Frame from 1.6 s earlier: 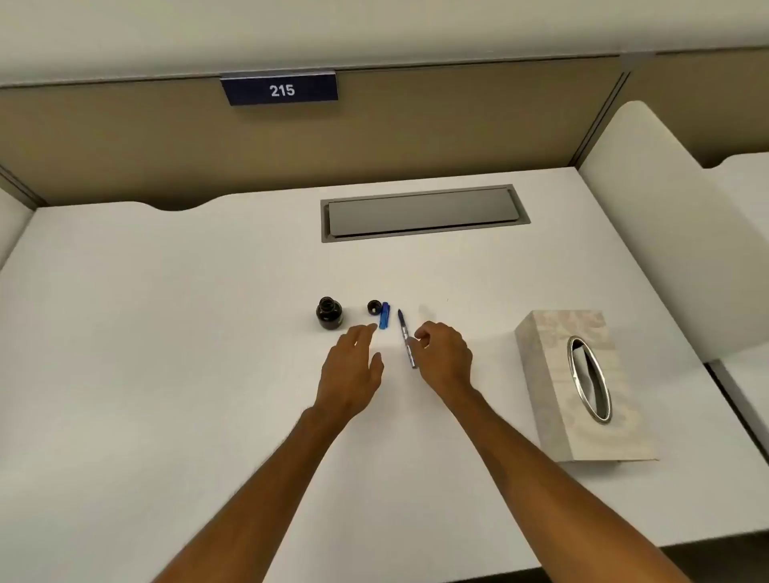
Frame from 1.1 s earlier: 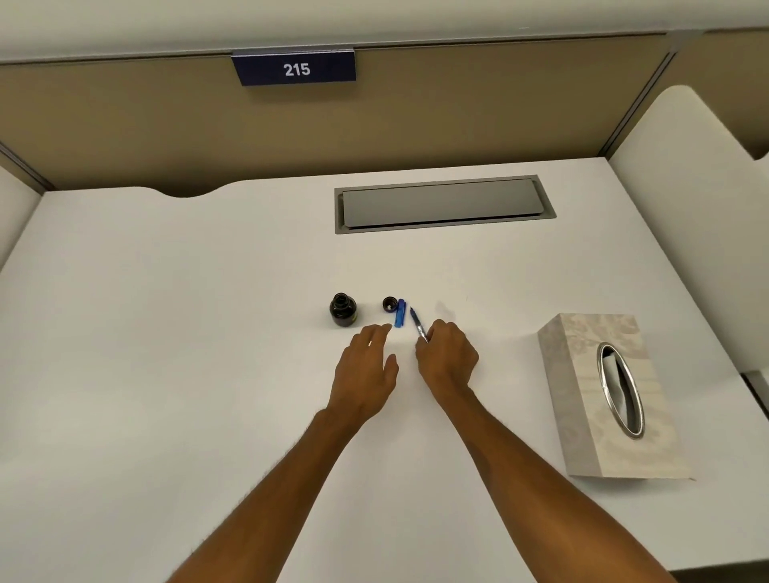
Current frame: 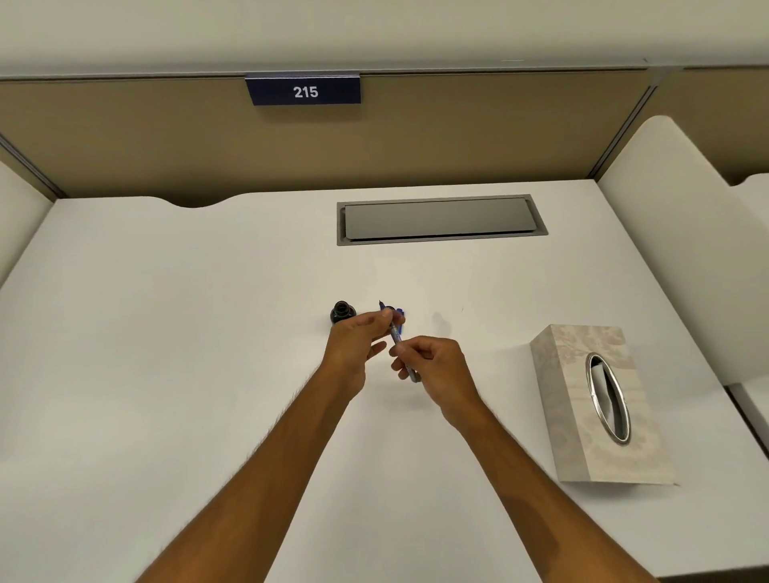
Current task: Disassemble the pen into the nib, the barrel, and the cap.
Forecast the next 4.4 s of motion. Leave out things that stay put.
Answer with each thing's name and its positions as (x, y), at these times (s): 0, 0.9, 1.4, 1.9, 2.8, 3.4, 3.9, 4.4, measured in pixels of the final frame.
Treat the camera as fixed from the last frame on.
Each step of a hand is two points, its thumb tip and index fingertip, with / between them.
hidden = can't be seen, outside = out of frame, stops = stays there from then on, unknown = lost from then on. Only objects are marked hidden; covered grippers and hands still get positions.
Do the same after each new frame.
silver pen barrel: (408, 363) (404, 342) (414, 344) (408, 337) (417, 350) (414, 348) (415, 351) (412, 344)
left hand: (387, 313)/(400, 319) (390, 312)/(393, 317) (384, 306)/(383, 308) (383, 304)/(383, 309) (385, 305)/(383, 309) (381, 302)/(379, 307) stops
right hand: (401, 344)/(394, 353) (397, 345)/(404, 342) (414, 326)/(407, 337) (404, 344)/(408, 336) (413, 330)/(396, 341) (407, 333)/(401, 334) (403, 339)/(400, 335) (410, 328)/(390, 339)

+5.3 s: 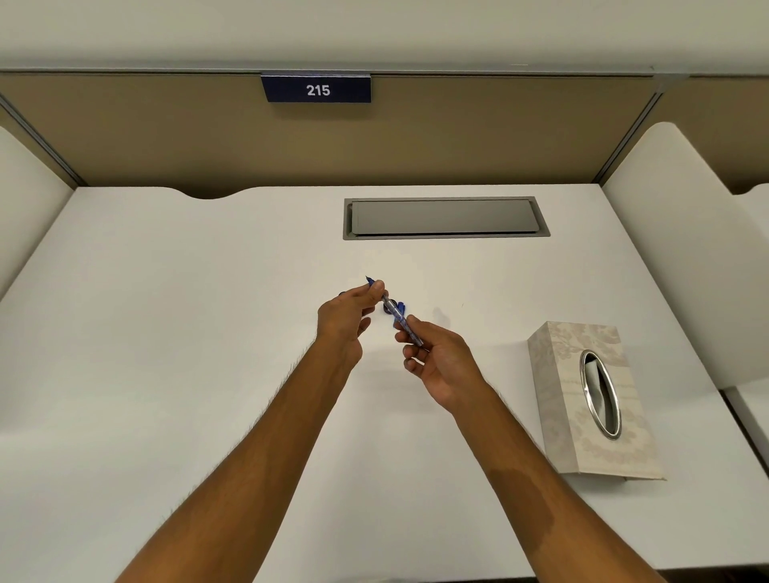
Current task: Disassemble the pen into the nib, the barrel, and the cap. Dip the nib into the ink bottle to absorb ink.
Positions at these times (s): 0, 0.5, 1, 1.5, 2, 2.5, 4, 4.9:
blue pen nib section with red-tipped converter: (384, 296) (383, 296) (384, 297) (383, 297) (383, 299) (384, 301) (375, 301) (383, 316)
silver pen barrel: (410, 331) (412, 336) (410, 335) (408, 333) (410, 339) (410, 341) (426, 348) (416, 323)
left hand: (379, 284)/(379, 290) (378, 285)/(378, 292) (379, 285)/(378, 291) (378, 286)/(376, 291) (377, 288)/(377, 293) (378, 289)/(377, 293) (363, 280)/(362, 286) (372, 294)/(371, 298)
right hand: (408, 320)/(395, 326) (402, 323)/(400, 319) (403, 324)/(393, 325) (409, 320)/(392, 328) (400, 332)/(400, 324) (402, 326)/(391, 329) (423, 337)/(414, 332) (418, 326)/(422, 330)

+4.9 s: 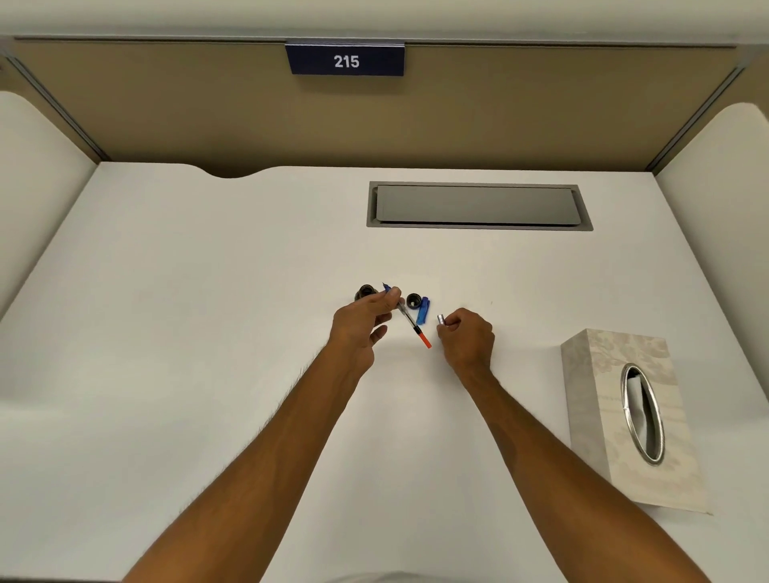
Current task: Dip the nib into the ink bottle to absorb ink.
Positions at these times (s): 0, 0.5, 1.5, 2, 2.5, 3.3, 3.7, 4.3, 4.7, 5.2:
blue pen nib section with red-tipped converter: (407, 316) (404, 316) (397, 309) (386, 299) (387, 271) (368, 280) stops
silver pen barrel: (441, 321) (438, 323) (442, 337) stops
left hand: (397, 292)/(395, 295) (395, 295)/(392, 297) (385, 288)/(383, 292) (375, 285)/(374, 290) (349, 289)/(335, 282) (367, 282)/(360, 276) stops
right hand: (442, 325)/(447, 328) (435, 328)/(441, 332) (451, 327)/(448, 325) (418, 315)/(414, 316) (417, 265)/(413, 265) (376, 260)/(375, 258) (369, 261)/(372, 254) (365, 263)/(373, 263) (365, 263)/(373, 264) (359, 264)/(374, 261)

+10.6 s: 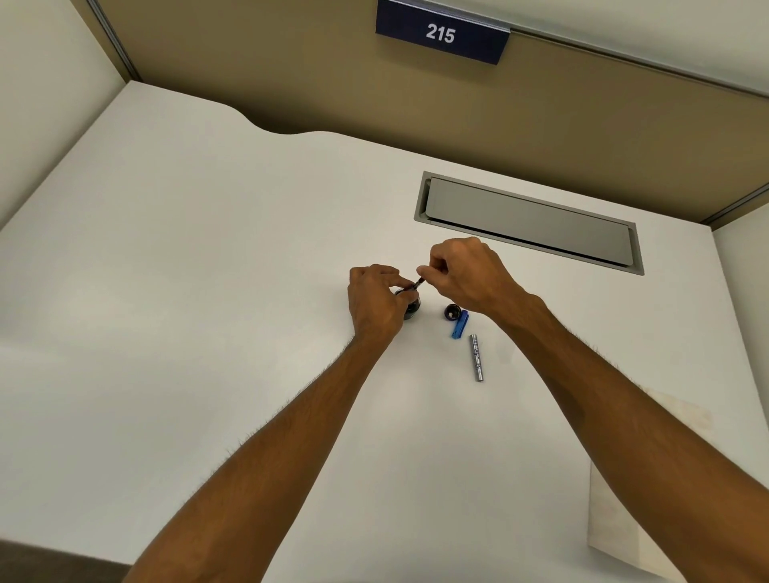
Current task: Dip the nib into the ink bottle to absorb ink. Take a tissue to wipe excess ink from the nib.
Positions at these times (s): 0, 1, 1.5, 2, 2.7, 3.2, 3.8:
blue pen nib section with red-tipped converter: (417, 284) (417, 283) (417, 284) (418, 283) (419, 285) (417, 284) (447, 284)
left hand: (414, 287)/(407, 280) (415, 285)/(404, 279) (415, 287)/(406, 280) (414, 287)/(406, 280) (411, 298)/(398, 275) (408, 299)/(397, 277) (401, 297)/(385, 276)
right hand: (419, 266)/(436, 273) (423, 272)/(431, 264) (425, 265)/(435, 266) (423, 268)/(431, 265) (422, 266)/(430, 262) (423, 264)/(430, 262) (478, 279)/(477, 285)

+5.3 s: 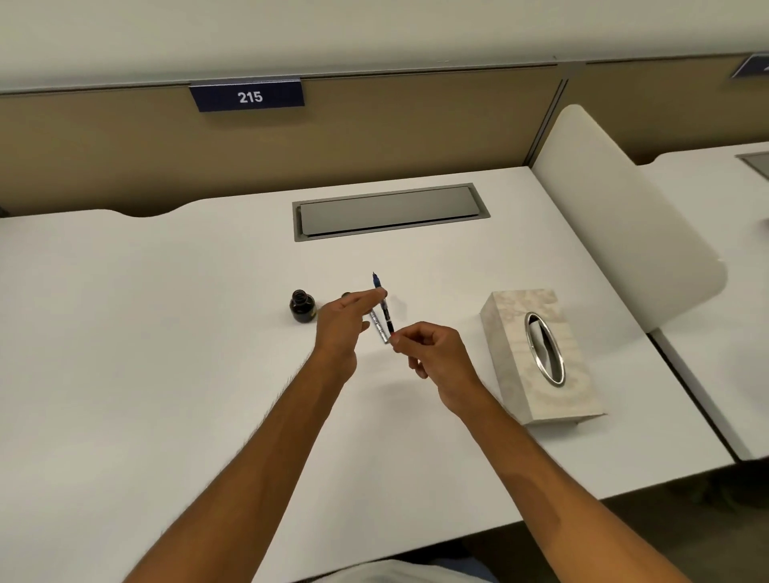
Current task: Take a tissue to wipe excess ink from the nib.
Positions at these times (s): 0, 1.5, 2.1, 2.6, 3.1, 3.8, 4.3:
blue pen nib section with red-tipped converter: (384, 309) (518, 343) (515, 333) (498, 332) (455, 338) (420, 341) (412, 338)
white tissue: (542, 345) (539, 335) (553, 332) (514, 298) (466, 296) (417, 297) (402, 294)
left hand: (381, 293)/(383, 292) (514, 326)/(513, 326) (511, 315)/(510, 316) (491, 313)/(493, 313) (446, 319)/(453, 319) (417, 318)/(423, 317) (412, 312)/(416, 316)
right hand: (394, 340)/(394, 342) (553, 341)/(556, 353) (575, 318)/(576, 324) (531, 310)/(533, 304) (480, 301)/(476, 301) (429, 307)/(426, 299) (443, 298)/(427, 299)

